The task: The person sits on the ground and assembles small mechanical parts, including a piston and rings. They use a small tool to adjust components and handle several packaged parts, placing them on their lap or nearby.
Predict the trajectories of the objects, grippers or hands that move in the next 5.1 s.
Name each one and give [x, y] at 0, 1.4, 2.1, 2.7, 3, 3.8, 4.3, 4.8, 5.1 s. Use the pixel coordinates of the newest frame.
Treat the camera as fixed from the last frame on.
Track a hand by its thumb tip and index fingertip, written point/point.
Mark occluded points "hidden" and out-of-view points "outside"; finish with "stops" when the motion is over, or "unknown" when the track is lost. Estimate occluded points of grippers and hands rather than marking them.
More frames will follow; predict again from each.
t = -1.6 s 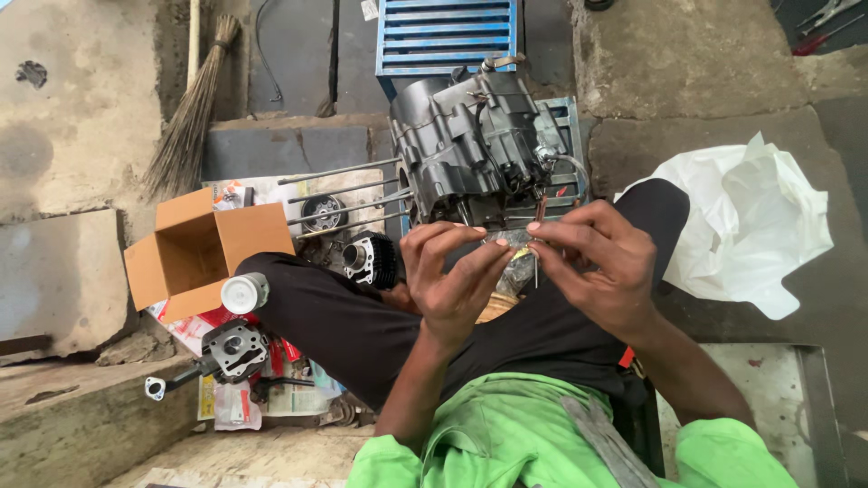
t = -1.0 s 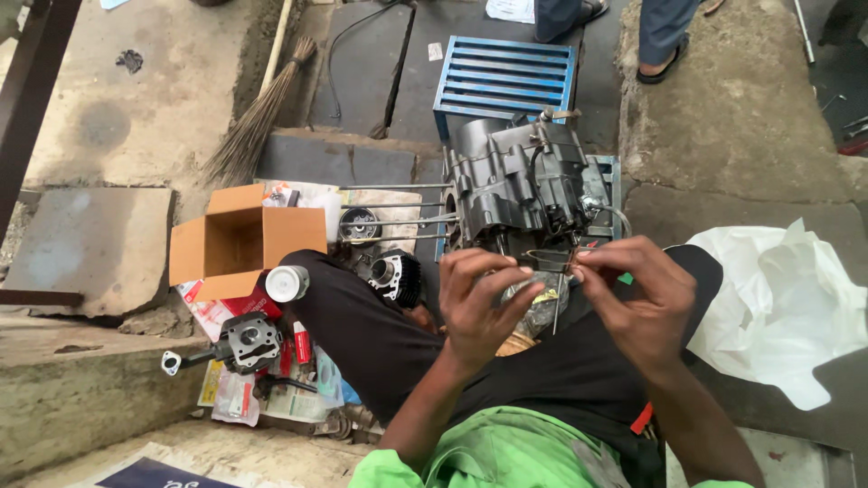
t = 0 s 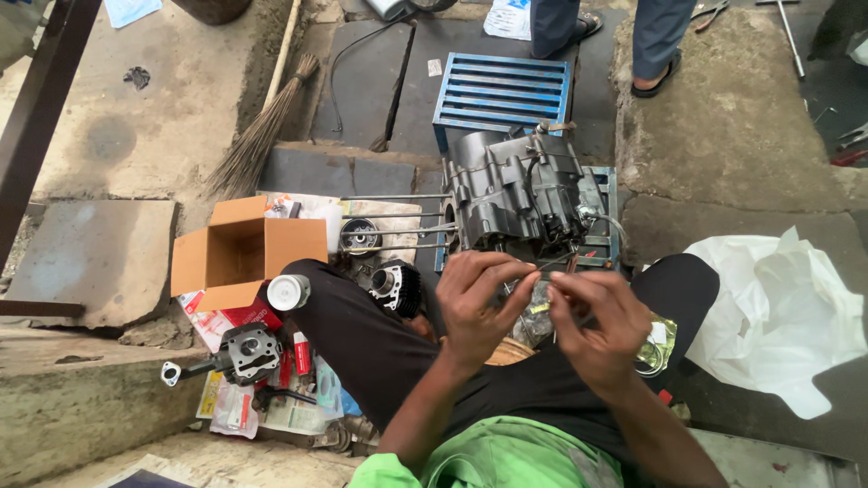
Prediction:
silver piston: [287, 291] [287, 291] [287, 291] [287, 291] [287, 291] [287, 291] [287, 291] [299, 295] [323, 294]
left hand: [536, 277]/[526, 267] [533, 284]/[528, 269] [531, 283]/[523, 267] [528, 284]/[520, 270] [530, 284]/[522, 269] [533, 282]/[526, 268] [365, 276]/[314, 251] [336, 308]/[279, 276] [360, 286]/[311, 273]
right hand: [550, 285]/[560, 271] [542, 279]/[547, 266] [541, 279]/[546, 267] [542, 281]/[547, 268] [541, 281]/[546, 268] [542, 281]/[547, 268] [556, 278]/[560, 268] [579, 265]/[581, 261] [556, 268]/[559, 262]

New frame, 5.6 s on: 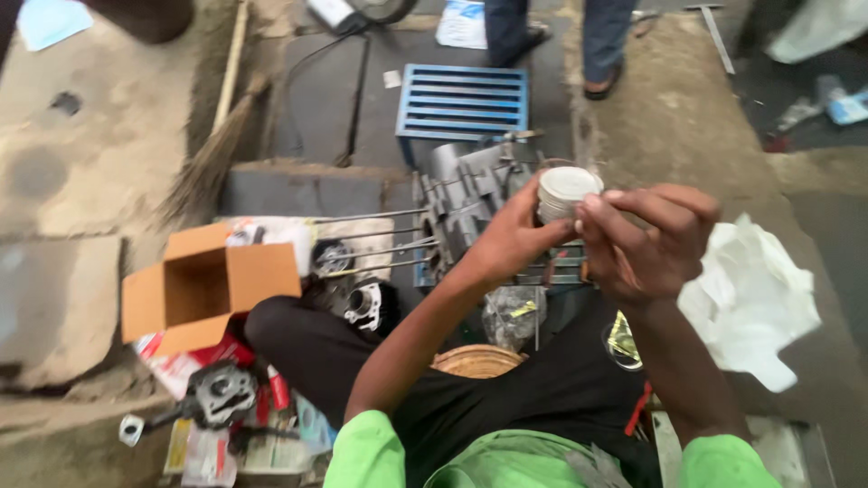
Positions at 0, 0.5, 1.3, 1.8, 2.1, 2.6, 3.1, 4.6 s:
silver piston: [567, 194] [554, 216] [554, 225] [546, 226] [542, 224] [548, 226] [547, 224] [599, 244]
dark piston ring: [559, 178] [552, 203] [549, 214] [542, 216] [538, 214] [546, 214] [542, 217] hidden
left hand: [574, 226]/[575, 183] [546, 239]/[555, 178] [527, 237]/[549, 175] [514, 231]/[537, 185] [505, 219]/[544, 198] [515, 217]/[552, 207] [538, 239]/[554, 208] [529, 273]/[521, 223]
right hand: [577, 208]/[588, 205] [566, 231]/[570, 217] [572, 242]/[564, 239] [569, 230]/[580, 228] [562, 235]/[572, 231] [569, 238]/[570, 227] [570, 237]/[572, 226] [630, 352]/[634, 352]

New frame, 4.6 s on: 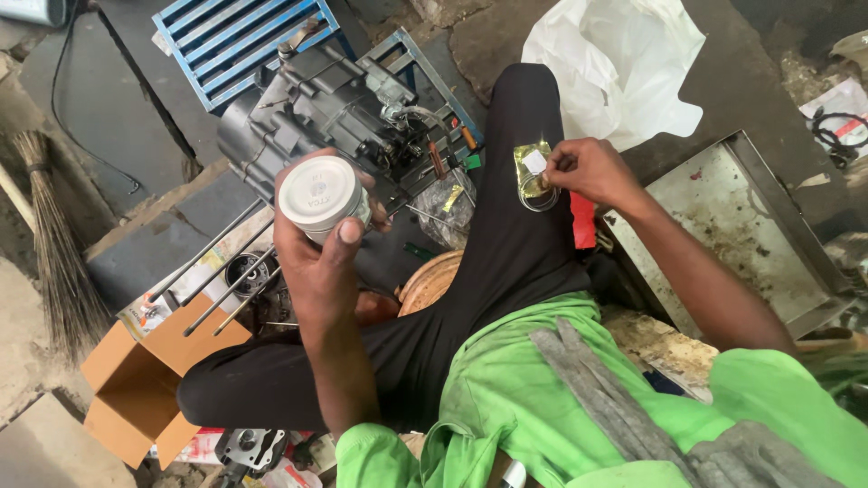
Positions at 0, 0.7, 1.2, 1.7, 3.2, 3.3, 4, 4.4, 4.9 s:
silver piston: [323, 198] [338, 198] [341, 196] [345, 197] [347, 199] [348, 197] [352, 200] [367, 198] [393, 198]
gold foil ring packet: [534, 169] [533, 173] [530, 172] [532, 173] [535, 179] [535, 179] [539, 184] [526, 186] [512, 186]
left hand: [351, 221]/[326, 156] [372, 220]/[345, 157] [378, 216]/[347, 156] [380, 217]/[351, 155] [381, 219]/[353, 158] [381, 218]/[354, 159] [385, 219]/[357, 159] [402, 219]/[372, 159] [427, 222]/[397, 160]
right hand: [548, 177]/[551, 174] [540, 182]/[533, 177] [545, 187]/[539, 178] [541, 179]/[536, 171] [541, 189]/[541, 180] [542, 189]/[543, 179] [544, 183]/[536, 181] [536, 183]/[528, 181] [546, 160]/[547, 143]

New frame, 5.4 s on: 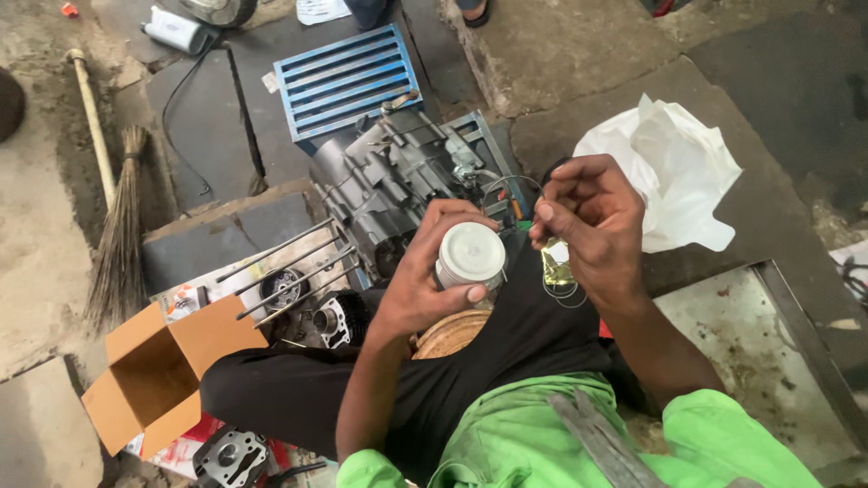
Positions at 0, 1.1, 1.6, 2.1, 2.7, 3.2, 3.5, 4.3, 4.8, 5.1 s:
silver piston: [471, 258] [437, 239] [455, 239] [455, 239] [453, 245] [453, 247] [455, 247] [430, 219] [431, 191] [431, 191]
dark piston ring: [513, 199] [491, 182] [495, 179] [494, 183] [494, 191] [492, 192] [496, 192] [510, 177] [419, 188] [425, 180]
left hand: [487, 294]/[488, 228] [424, 265]/[479, 215] [462, 268]/[477, 208] [464, 268]/[476, 209] [462, 276]/[474, 213] [462, 280]/[475, 215] [463, 279]/[476, 214] [433, 242]/[459, 185] [449, 215]/[421, 155] [426, 218]/[419, 151]
right hand: [544, 205]/[562, 175] [530, 178]/[527, 174] [528, 172]/[528, 168] [533, 177]/[527, 177] [542, 171]/[525, 182] [534, 181]/[523, 179] [530, 190]/[524, 186] [532, 163]/[540, 155] [460, 209]/[443, 201] [463, 209]/[437, 199]

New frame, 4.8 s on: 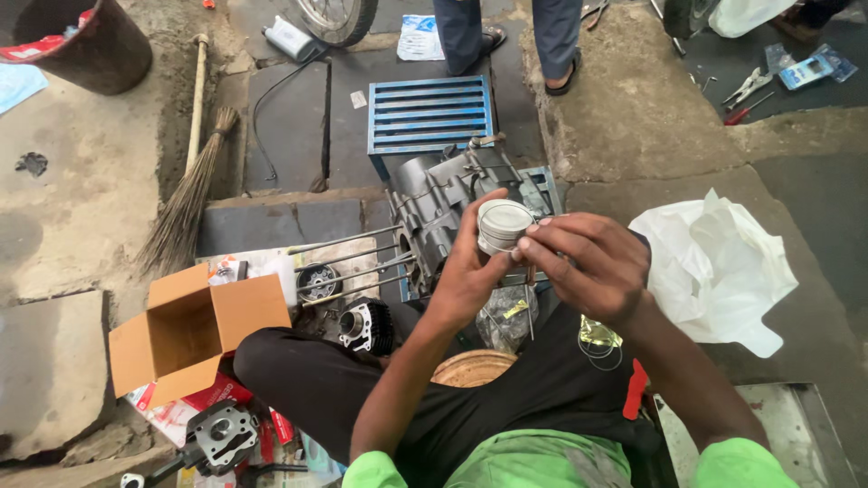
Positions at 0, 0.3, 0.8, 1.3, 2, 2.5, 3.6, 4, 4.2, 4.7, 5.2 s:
left hand: [514, 253]/[502, 194] [499, 249]/[501, 190] [494, 242]/[505, 189] [487, 240]/[509, 197] [482, 246]/[495, 189] [474, 240]/[494, 196] [474, 240]/[497, 203] [486, 241]/[503, 207] [490, 243]/[508, 208] [477, 252]/[510, 214] [479, 251]/[500, 227]

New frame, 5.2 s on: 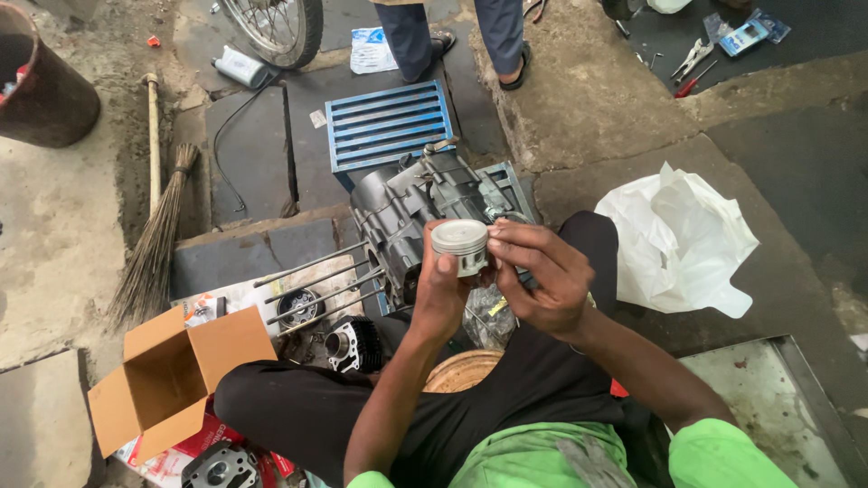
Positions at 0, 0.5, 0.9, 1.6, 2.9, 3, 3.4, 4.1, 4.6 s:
silver piston: [460, 247] [460, 236] [454, 238] [447, 237] [467, 225] [467, 226] [461, 231] [463, 223] [477, 233]
dark piston ring: [460, 239] [459, 229] [452, 231] [444, 229] hidden hidden hidden hidden hidden
left hand: [440, 258]/[462, 230] [428, 243]/[461, 222] [461, 248]/[461, 208] [424, 249]/[470, 229] [477, 241]/[460, 212] [479, 241]/[462, 213] [472, 246]/[457, 218] [487, 242]/[444, 194] [506, 254]/[441, 199]

